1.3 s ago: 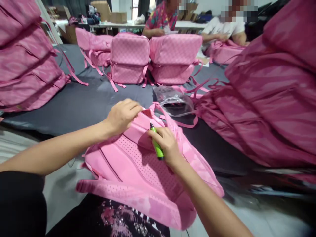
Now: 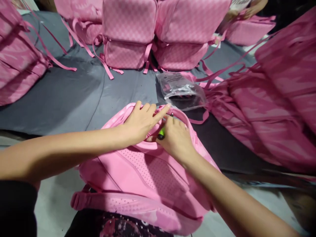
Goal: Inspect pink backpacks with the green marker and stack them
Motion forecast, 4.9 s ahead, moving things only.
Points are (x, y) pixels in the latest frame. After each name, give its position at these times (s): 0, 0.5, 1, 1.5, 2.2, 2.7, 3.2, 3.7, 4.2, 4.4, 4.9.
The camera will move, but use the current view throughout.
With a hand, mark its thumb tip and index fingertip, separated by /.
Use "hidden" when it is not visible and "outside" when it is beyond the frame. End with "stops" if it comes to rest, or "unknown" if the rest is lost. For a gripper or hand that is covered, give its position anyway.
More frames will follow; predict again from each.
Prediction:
green marker: (162, 131) (163, 131) (194, 152) (166, 144) (163, 148) (163, 148) (164, 149) (160, 152) (158, 148) (157, 146) (150, 141)
pink backpack: (148, 171) (147, 166) (153, 166) (145, 168) (144, 168) (146, 169) (147, 171) (156, 175) (165, 171) (163, 166) (158, 161)
left hand: (149, 125)/(167, 105) (144, 128)/(159, 103) (147, 125)/(159, 106) (150, 122)/(159, 108) (148, 123)/(159, 109) (147, 123)/(158, 109) (140, 128)/(156, 108) (134, 125)/(155, 108) (127, 124)/(153, 106) (128, 121)/(153, 106) (126, 122)/(144, 101)
right hand: (153, 132)/(163, 118) (160, 137)/(161, 124) (173, 138)/(172, 132) (161, 144)/(156, 140) (159, 144)/(153, 146) (160, 145)/(153, 146) (161, 145)/(155, 145) (158, 151)/(151, 148) (155, 146)/(149, 139) (152, 144)/(147, 138) (143, 137)/(139, 131)

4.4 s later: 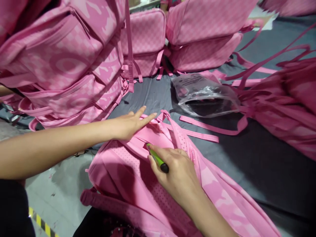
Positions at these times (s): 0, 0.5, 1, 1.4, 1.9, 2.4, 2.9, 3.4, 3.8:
green marker: (157, 159) (149, 151) (145, 149) (244, 117) (236, 125) (227, 134) (217, 143) (234, 145) (157, 145)
pink backpack: (165, 183) (160, 176) (157, 178) (150, 173) (160, 146) (155, 164) (162, 182) (168, 210) (166, 192)
small black and pink tag: hidden hidden hidden hidden hidden hidden (197, 118) (191, 132) hidden
left hand: (130, 130)/(156, 114) (129, 130)/(148, 110) (128, 128)/(146, 111) (129, 127)/(146, 112) (135, 127)/(153, 111) (136, 126)/(153, 111) (169, 112)/(171, 106) (164, 138)/(160, 126) (130, 149)/(128, 133)
right hand: (152, 155)/(147, 148) (141, 147)/(138, 140) (136, 144)/(135, 138) (232, 121)/(219, 116) (218, 93)/(209, 96) (203, 107)/(206, 105) (215, 128)/(200, 123) (200, 138)/(200, 143) (162, 148)/(156, 148)

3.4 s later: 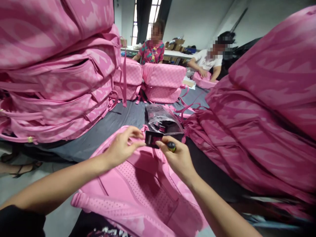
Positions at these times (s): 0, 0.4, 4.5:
green marker: (170, 145) (135, 152) (177, 192)
pink backpack: (141, 184) (140, 186) (303, 88)
pink backpack: (52, 26) (52, 26) (137, 173)
left hand: (140, 142)/(138, 136) (115, 154)/(114, 142) (105, 157)/(102, 144)
right hand: (158, 142)/(158, 146) (138, 153)/(133, 154) (156, 179)/(157, 173)

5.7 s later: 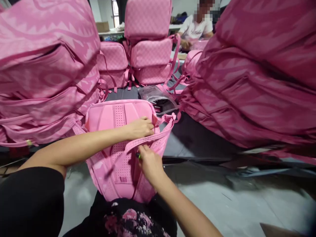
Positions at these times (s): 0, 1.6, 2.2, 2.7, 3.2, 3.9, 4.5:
green marker: (139, 155) (160, 140) (159, 140) (160, 144) (161, 148) (148, 153) (151, 167)
pink backpack: (123, 150) (119, 138) (122, 139) (121, 129) (126, 151) (147, 177) (152, 167)
left hand: (151, 138)/(146, 136) (143, 138)/(138, 136) (143, 136)/(139, 135) (140, 135)/(142, 133) (136, 143)/(137, 137) (131, 138)/(135, 121) (138, 147)/(150, 125)
right hand: (146, 160)/(139, 153) (147, 136)/(148, 138) (147, 136)/(148, 138) (124, 120)/(122, 121) (147, 147)/(148, 138) (142, 152)/(137, 148) (144, 161)/(140, 158)

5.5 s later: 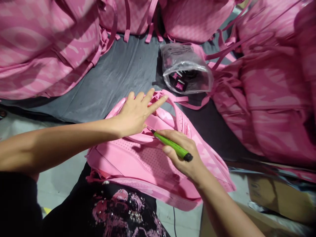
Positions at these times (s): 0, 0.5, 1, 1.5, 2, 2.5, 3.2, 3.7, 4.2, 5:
green marker: (172, 145) (167, 142) (164, 139) (157, 138) (158, 137) (158, 138) (144, 136) (153, 139) (144, 135) (141, 133)
pink backpack: (156, 155) (157, 152) (152, 150) (152, 150) (151, 148) (152, 150) (167, 160) (171, 159) (169, 154) (164, 156)
left hand: (146, 122)/(166, 97) (147, 122)/(166, 97) (150, 123)/(165, 96) (146, 120)/(165, 97) (145, 120)/(166, 97) (145, 120)/(166, 97) (127, 123)/(152, 91) (122, 116)/(150, 94) (121, 118)/(151, 94) (120, 115)/(148, 94)
right hand: (159, 144)/(155, 136) (155, 138)/(152, 133) (154, 141)/(152, 133) (151, 137)/(148, 133) (150, 134)/(148, 132) (149, 133)/(148, 131) (138, 135)/(135, 128) (146, 136)/(143, 129) (136, 133)/(134, 127) (133, 130)/(130, 124)

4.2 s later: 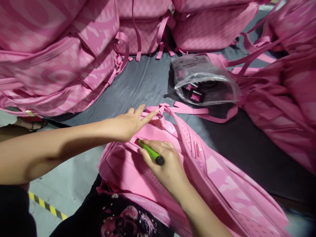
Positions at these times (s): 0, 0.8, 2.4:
pink backpack: (180, 178) (176, 180) (139, 163)
left hand: (130, 132)/(158, 110) (128, 130)/(155, 109) (163, 147)/(156, 137)

